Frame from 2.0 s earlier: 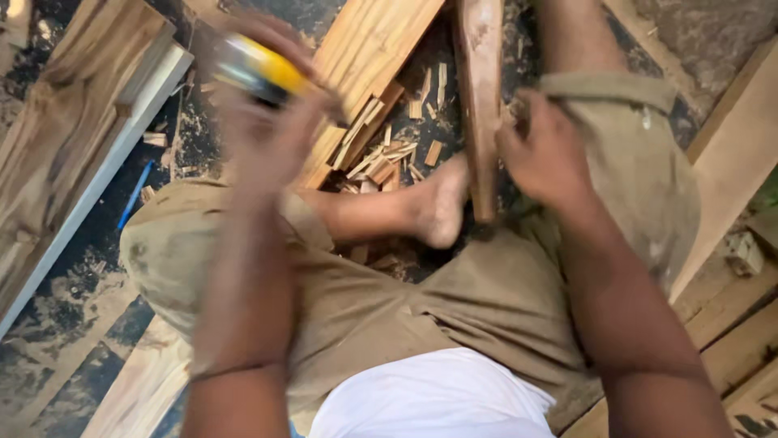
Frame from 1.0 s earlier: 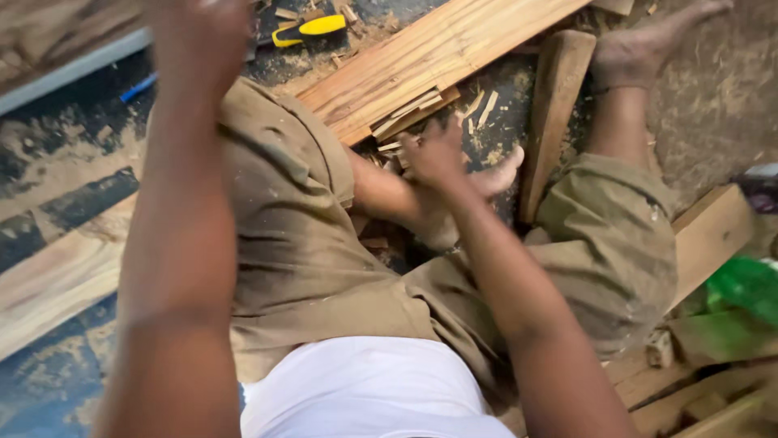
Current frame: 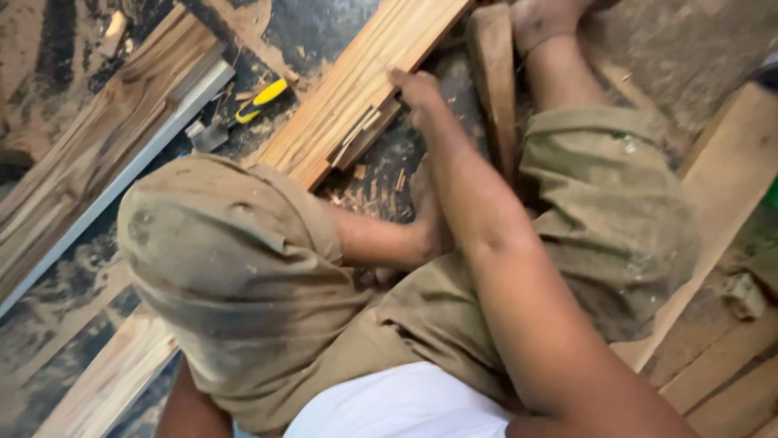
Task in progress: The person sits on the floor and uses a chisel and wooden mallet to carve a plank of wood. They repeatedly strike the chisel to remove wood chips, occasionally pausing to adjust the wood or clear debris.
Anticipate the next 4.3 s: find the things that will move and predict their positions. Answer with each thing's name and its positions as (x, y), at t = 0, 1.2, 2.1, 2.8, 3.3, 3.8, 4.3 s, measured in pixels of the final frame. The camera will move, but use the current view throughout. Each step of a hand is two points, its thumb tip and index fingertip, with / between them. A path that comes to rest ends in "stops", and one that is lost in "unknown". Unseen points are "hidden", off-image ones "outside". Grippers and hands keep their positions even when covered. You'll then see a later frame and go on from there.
light notched wooden plank: (355, 88) (361, 93) (358, 87) (381, 101) (420, 75) (436, 68) (406, 90)
left hand: (241, 268)/(225, 250) (170, 243)/(164, 238) (202, 212)/(206, 216) (192, 190)/(186, 205) (380, 127)/(360, 76) (389, 132)/(370, 99) (393, 142)/(350, 127)
right hand: (387, 66)/(390, 74) (392, 62)/(400, 77) (382, 72)/(398, 79) (400, 86)/(414, 84) (407, 87)/(418, 90) (410, 94)/(425, 99) (427, 94)/(450, 95)

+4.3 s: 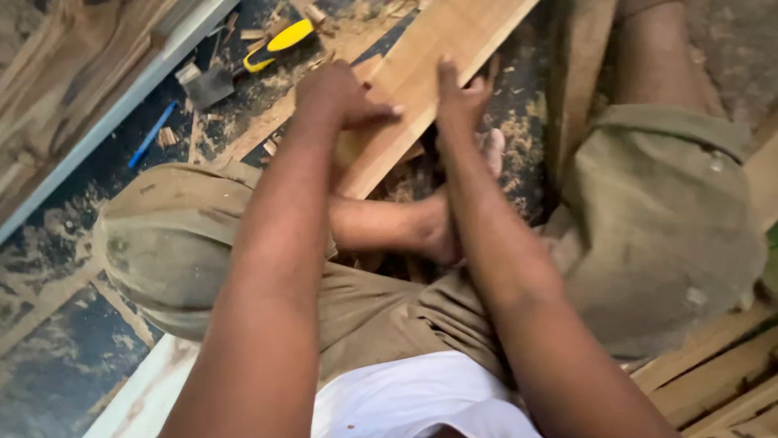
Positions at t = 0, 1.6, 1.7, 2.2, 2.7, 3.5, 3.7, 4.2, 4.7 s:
chisel with yellow and black handle: (264, 55) hidden hidden (274, 55) (327, 30) (332, 53) (333, 58) (269, 51) (309, 49)
wooden club mallet: (581, 75) (545, 56) (539, 60) (535, 46) (581, 29) (365, 16) outside outside outside
light notched wooden plank: (428, 73) (282, 34) stops
left hand: (397, 122)/(346, 90) (266, 46)/(263, 31) (262, 51)/(259, 38) (276, 49)/(276, 47) (334, 45)/(315, 33) (344, 60)/(323, 55) (345, 68)/(324, 58) (285, 48)/(276, 52) (322, 51)/(305, 53)
right hand: (445, 61)/(470, 62) (507, 117)/(571, 79) (506, 118)/(570, 78) (524, 88)/(526, 84) (554, 59)/(568, 28) (456, 30)/outside (427, 56)/outside (479, 59)/outside (465, 70)/(474, 13)

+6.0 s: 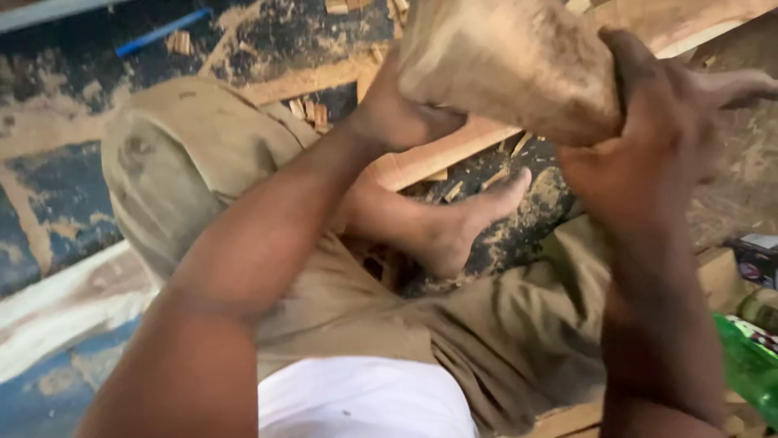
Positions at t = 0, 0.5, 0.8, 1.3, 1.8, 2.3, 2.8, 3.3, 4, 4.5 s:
chisel with yellow and black handle: (451, 61) (443, 44) (402, 68) (423, 88) hidden hidden hidden hidden hidden hidden
wooden club mallet: (535, 73) (655, 103) (635, 137) (597, 146) (568, 163) (536, 170) (528, 177) (515, 178) stops
left hand: (473, 115)/(463, 104) (462, 46)/(450, 24) (444, 85)/(431, 76) (457, 106)/(443, 100) (450, 118)/(440, 113) (464, 186)/(457, 161) (460, 197)/(458, 161) (456, 214)/(460, 169) (456, 219)/(468, 165) (457, 222)/(476, 159)
right hand: (590, 126)/(643, 58) (575, 178)/(622, 122) (571, 195)/(600, 154) (552, 201)/(569, 160) (540, 203)/(553, 162) (518, 190)/(523, 156) (520, 189)/(520, 163) (517, 190)/(516, 160) (515, 192)/(511, 158) (509, 188)/(510, 158)

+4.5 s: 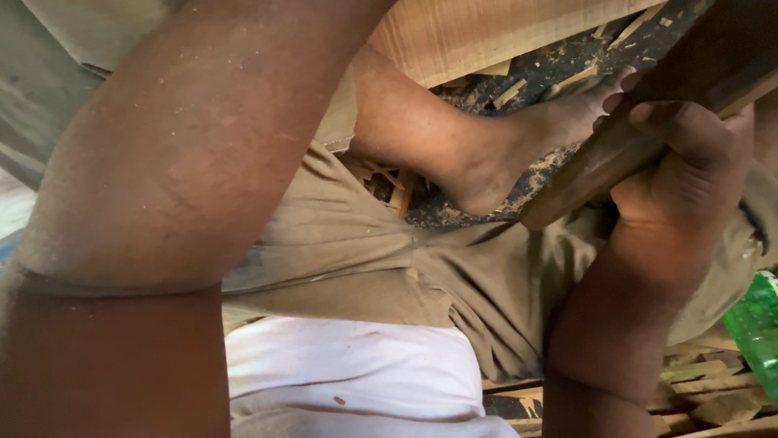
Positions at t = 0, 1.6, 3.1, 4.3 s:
wooden club mallet: (669, 103) outside (753, 55) outside
left hand: (554, 161)/(628, 64) outside unknown
right hand: (652, 122)/(668, 68) outside (643, 119)/(710, 64) outside

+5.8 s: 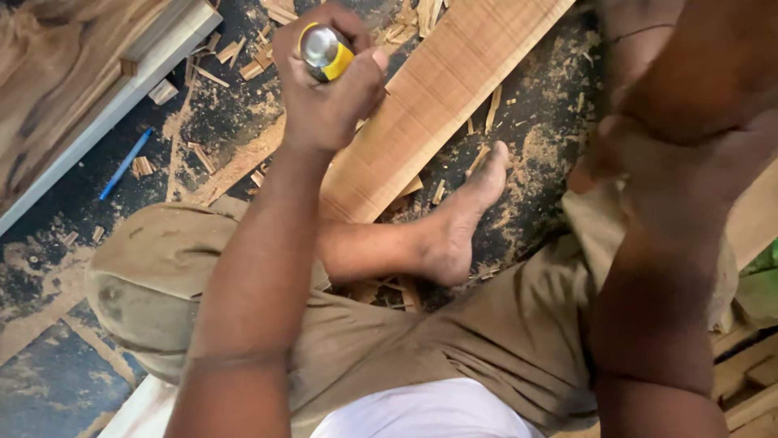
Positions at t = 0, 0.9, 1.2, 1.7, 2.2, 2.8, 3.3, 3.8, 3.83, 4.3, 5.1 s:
chisel with yellow and black handle: (325, 52) (422, 36) (324, 16) (327, 57) (400, 48) (331, 52) (358, 68) (350, 65) (350, 66) (363, 56) (372, 49)
wooden club mallet: (693, 79) (676, 45) (605, 51) (618, 65) (636, 96) (646, 143) (641, 156) (643, 163) (643, 164) (640, 162) (596, 102)
left hand: (393, 60)/(376, 65) (450, 52)/(424, 51) (361, 1)/(352, 10) (382, 63)/(364, 63) (436, 57)/(418, 48) (388, 60)/(369, 64) (407, 72)/(386, 75) (400, 72)/(381, 67) (400, 72)/(381, 68) (408, 60)/(390, 65) (418, 51)/(398, 56)
right hand: (608, 113)/(677, 38) (602, 63)/outside (572, 105)/(623, 35) (565, 116)/(608, 48) (586, 126)/(630, 46) (688, 166)/(711, 92) (715, 172)/(716, 107) (751, 172)/(726, 116) (751, 172)/(725, 116) (732, 156)/(721, 120) (586, 91)/(600, 69)

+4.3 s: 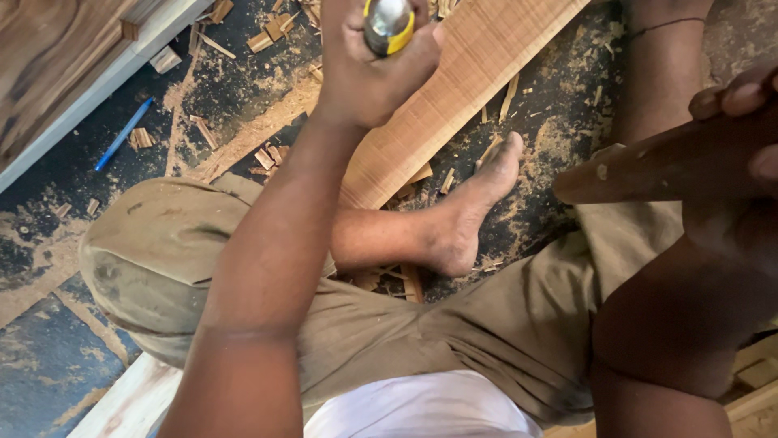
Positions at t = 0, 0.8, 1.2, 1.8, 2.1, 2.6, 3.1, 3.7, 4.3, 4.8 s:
chisel with yellow and black handle: (388, 24) (398, 17) (406, 18) (415, 21) (419, 37) outside outside (377, 3) (393, 5) (357, 30)
wooden club mallet: (681, 162) (646, 93) (529, 13) (730, 5) outside (689, 50) (687, 20) (639, 54) (601, 71) (601, 71)
left hand: (438, 31)/(417, 36) (449, 22)/(427, 26) (452, 34)/(448, 19) (450, 33)/(438, 29) (456, 46)/(445, 44) outside (415, 6)/outside (419, 16)/(389, 6) (445, 24)/(419, 1) (436, 100)/(416, 41)
right hand: outside (637, 80)/(657, 55) (631, 41)/outside (622, 31)/outside (632, 39)/outside (624, 94)/(652, 48) (585, 103)/(610, 78) (591, 107)/(619, 87) outside (340, 90)/(360, 73)

